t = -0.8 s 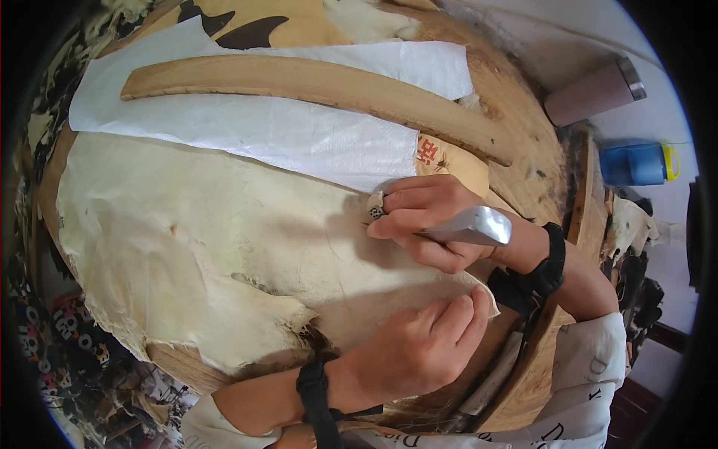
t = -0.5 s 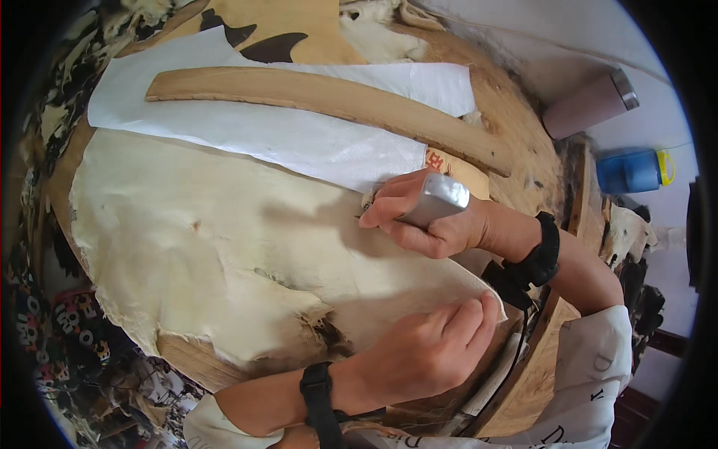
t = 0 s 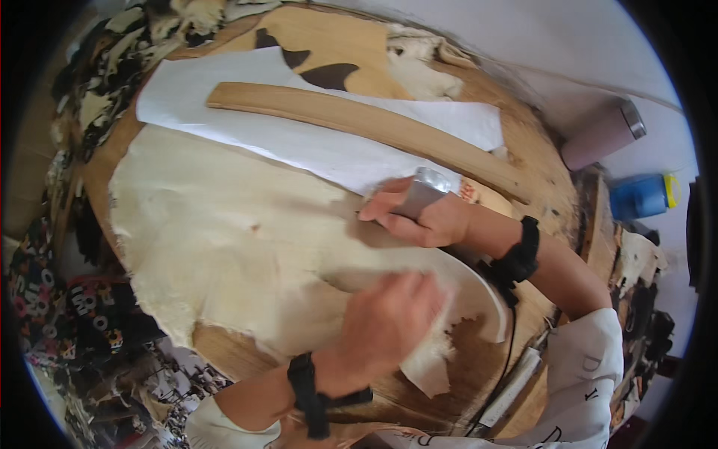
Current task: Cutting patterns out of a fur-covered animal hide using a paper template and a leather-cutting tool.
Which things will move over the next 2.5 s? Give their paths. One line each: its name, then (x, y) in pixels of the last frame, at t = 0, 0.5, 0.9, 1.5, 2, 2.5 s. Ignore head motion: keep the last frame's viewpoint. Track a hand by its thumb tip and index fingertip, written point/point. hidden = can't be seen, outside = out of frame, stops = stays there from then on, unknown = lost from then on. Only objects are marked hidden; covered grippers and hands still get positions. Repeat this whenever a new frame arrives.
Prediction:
silver-handled leather-cutting knife: (422, 193) (442, 198) (415, 203) (330, 165) (330, 166) (215, 151)
cream fur-backed animal hide: (275, 247) (239, 230) (255, 228) (225, 220) (217, 214) (150, 199)
left hand: (447, 306)/(440, 280) (402, 256)/(396, 248) (382, 264)/(388, 247) (331, 248)/(319, 225) (301, 230)/(304, 219) (196, 251)/(198, 226)
right hand: (386, 222)/(375, 216) (405, 222)/(389, 219) (372, 219)/(357, 215) (299, 193)/(288, 193) (295, 192)/(282, 189) (210, 178)/(203, 181)

